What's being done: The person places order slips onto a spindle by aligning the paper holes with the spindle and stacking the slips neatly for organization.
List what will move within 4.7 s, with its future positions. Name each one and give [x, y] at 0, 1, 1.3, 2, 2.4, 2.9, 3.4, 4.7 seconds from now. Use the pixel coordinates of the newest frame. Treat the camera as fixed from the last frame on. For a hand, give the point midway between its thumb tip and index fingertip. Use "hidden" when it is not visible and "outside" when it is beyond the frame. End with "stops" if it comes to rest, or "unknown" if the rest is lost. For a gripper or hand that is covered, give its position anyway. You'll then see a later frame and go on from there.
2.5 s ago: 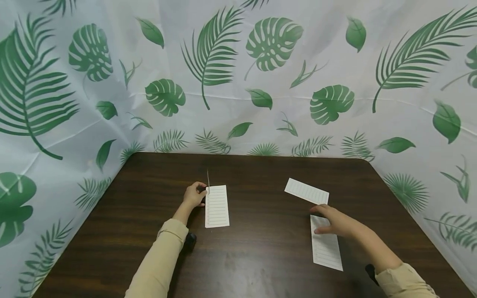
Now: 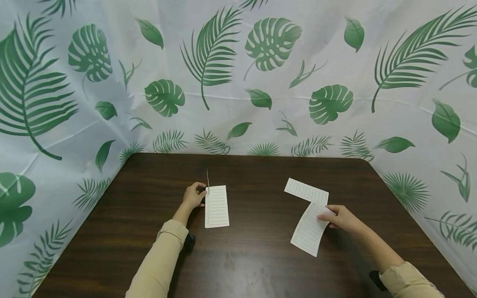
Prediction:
white lined order slip: [311, 228] [316, 216] [313, 211] [295, 211] [283, 214] [269, 215] [260, 215] [235, 181]
left hand: [215, 189] [214, 189] [214, 189] [211, 187] [219, 194] [245, 201] [255, 201] [229, 163]
right hand: [325, 215] [320, 206] [317, 206] [300, 205] [288, 206] [274, 207] [266, 207] [255, 191]

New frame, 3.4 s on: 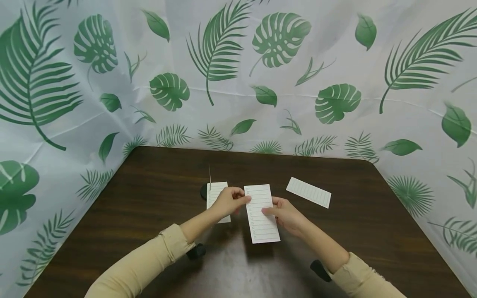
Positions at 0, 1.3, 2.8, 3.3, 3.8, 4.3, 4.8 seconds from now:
white lined order slip: [262, 214] [238, 179] [218, 176] [217, 178] [219, 177] [219, 179] [219, 182]
left hand: [258, 200] [233, 160] [216, 160] [217, 162] [218, 161] [218, 160] [218, 166]
right hand: [268, 206] [258, 189] [236, 187] [235, 189] [236, 188] [236, 189] [237, 195]

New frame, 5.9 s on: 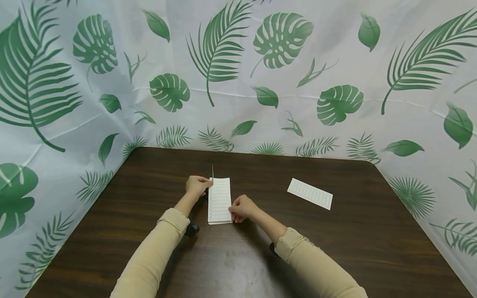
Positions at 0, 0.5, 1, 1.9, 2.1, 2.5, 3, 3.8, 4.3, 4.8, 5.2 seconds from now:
white lined order slip: [310, 194] [310, 194] [310, 194] [310, 194] [310, 194] [310, 194] [310, 194] [309, 196] [307, 184] [305, 201] [302, 209]
right hand: [237, 213] [238, 215] [239, 215] [258, 203] [268, 198] [301, 188] [319, 192] [322, 198] [319, 188] [314, 192] [313, 202]

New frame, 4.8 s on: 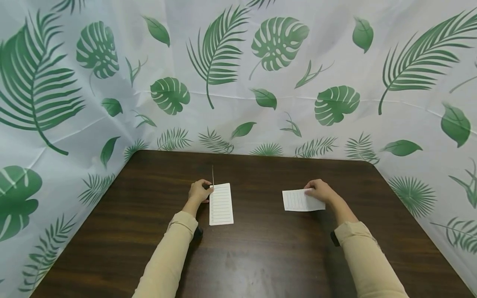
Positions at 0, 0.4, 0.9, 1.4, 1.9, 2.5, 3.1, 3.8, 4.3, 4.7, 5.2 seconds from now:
white lined order slip: [303, 200] [301, 209] [288, 192] [274, 186] [262, 181] [254, 182] [243, 194] [235, 191] [225, 178] stops
left hand: [220, 187] [221, 186] [220, 186] [220, 186] [219, 184] [213, 182] [235, 183] [232, 177] [224, 163] stops
right hand: [313, 192] [313, 201] [305, 193] [294, 193] [280, 189] [271, 189] [261, 201] [251, 201] [242, 188] [238, 185] [238, 186]

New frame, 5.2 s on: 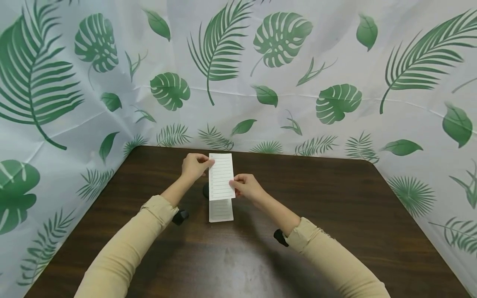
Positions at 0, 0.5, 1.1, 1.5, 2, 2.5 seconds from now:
white lined order slip: [221, 176] [222, 175] [220, 176] [220, 180] [221, 188] [221, 196]
left hand: [221, 160] [222, 159] [221, 160] [221, 164] [222, 174] [221, 180]
right hand: [238, 184] [239, 182] [237, 186] [237, 190] [238, 197] [239, 203]

